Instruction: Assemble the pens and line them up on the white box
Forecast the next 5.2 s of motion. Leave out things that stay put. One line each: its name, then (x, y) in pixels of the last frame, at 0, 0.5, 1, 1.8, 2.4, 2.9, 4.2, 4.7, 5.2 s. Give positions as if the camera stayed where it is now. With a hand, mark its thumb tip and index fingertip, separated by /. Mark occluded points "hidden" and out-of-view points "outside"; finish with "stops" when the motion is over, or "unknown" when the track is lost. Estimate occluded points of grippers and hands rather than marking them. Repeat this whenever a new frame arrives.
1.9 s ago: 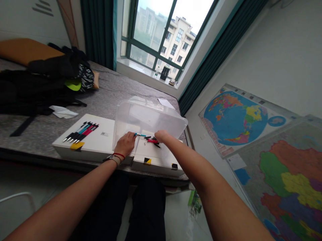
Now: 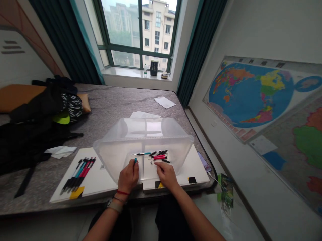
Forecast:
light blue pen barrel: (135, 161) (138, 161) (136, 164) (141, 165) (139, 163) (138, 164) (135, 163) (136, 164) (139, 164)
left hand: (137, 164)/(138, 164) (139, 164)/(139, 161) (139, 166)/(139, 160) (140, 169)/(142, 163) (138, 168)/(139, 161) (138, 167)/(139, 160) (134, 164)/(139, 156) (138, 165)/(141, 164) (137, 166)/(141, 164)
right hand: (159, 167)/(153, 164) (161, 166)/(155, 163) (161, 166)/(155, 163) (137, 157)/(136, 156) (144, 154)/(143, 153) (158, 152)/(155, 150) (157, 167)/(156, 167) stops

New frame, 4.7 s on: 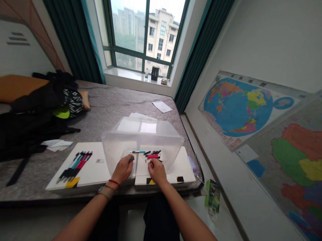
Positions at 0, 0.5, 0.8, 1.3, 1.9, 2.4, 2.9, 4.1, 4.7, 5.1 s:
right hand: (151, 164)/(149, 165) (151, 164)/(149, 165) (151, 164)/(150, 165) (148, 159)/(148, 159) (158, 156)/(155, 152) (149, 157)/(148, 155) (148, 158)/(146, 158) (146, 153)/(145, 152) stops

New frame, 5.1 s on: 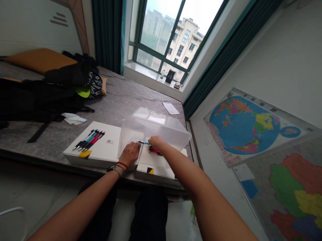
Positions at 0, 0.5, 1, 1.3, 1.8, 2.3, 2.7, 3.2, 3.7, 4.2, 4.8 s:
thin ink refill: hidden hidden hidden hidden hidden (154, 146) (145, 146) (143, 142) (141, 139) stops
right hand: (152, 144)/(151, 143) (150, 143)/(150, 143) (153, 145)/(152, 142) (150, 147)/(149, 145) (152, 145)/(151, 142) (155, 141)/(154, 139) (144, 147)/(142, 145) (170, 149)/(167, 149) (155, 157)/(154, 156) (160, 146)/(158, 145) (159, 148)/(158, 146)

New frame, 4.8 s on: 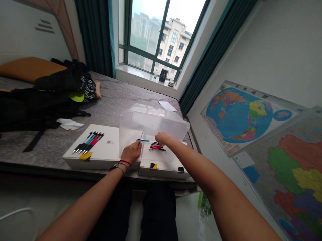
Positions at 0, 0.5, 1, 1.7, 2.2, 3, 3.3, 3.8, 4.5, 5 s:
right hand: (160, 142)/(159, 141) (158, 142)/(158, 142) (163, 150)/(160, 149) (159, 143)/(159, 143) (161, 141)/(160, 141) (157, 141)/(157, 141) (156, 142)/(156, 141) (154, 142)/(154, 143) (154, 142)/(154, 143) (147, 129)/(147, 130)

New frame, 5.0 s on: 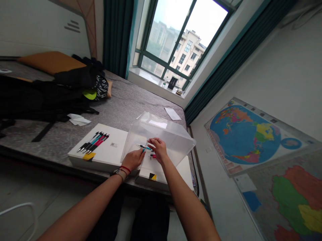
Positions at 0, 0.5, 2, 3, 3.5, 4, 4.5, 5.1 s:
right hand: (152, 140)/(152, 141) (151, 139)/(152, 140) (162, 145)/(160, 144) (161, 161)/(158, 165) (160, 163)/(158, 167) (159, 164)/(157, 168) (159, 163)/(157, 167) (157, 163)/(155, 165)

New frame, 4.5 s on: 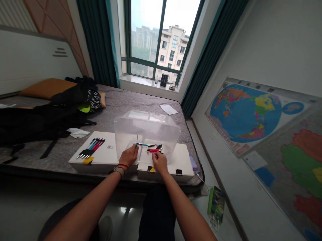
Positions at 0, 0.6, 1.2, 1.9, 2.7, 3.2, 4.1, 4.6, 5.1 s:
right hand: (154, 154)/(153, 158) (152, 154)/(151, 157) (153, 141)/(151, 141) (162, 145)/(160, 142) (144, 145)/(142, 143) (143, 142)/(143, 142) (156, 144)/(156, 144) (150, 151)/(149, 150) (146, 143)/(150, 144)

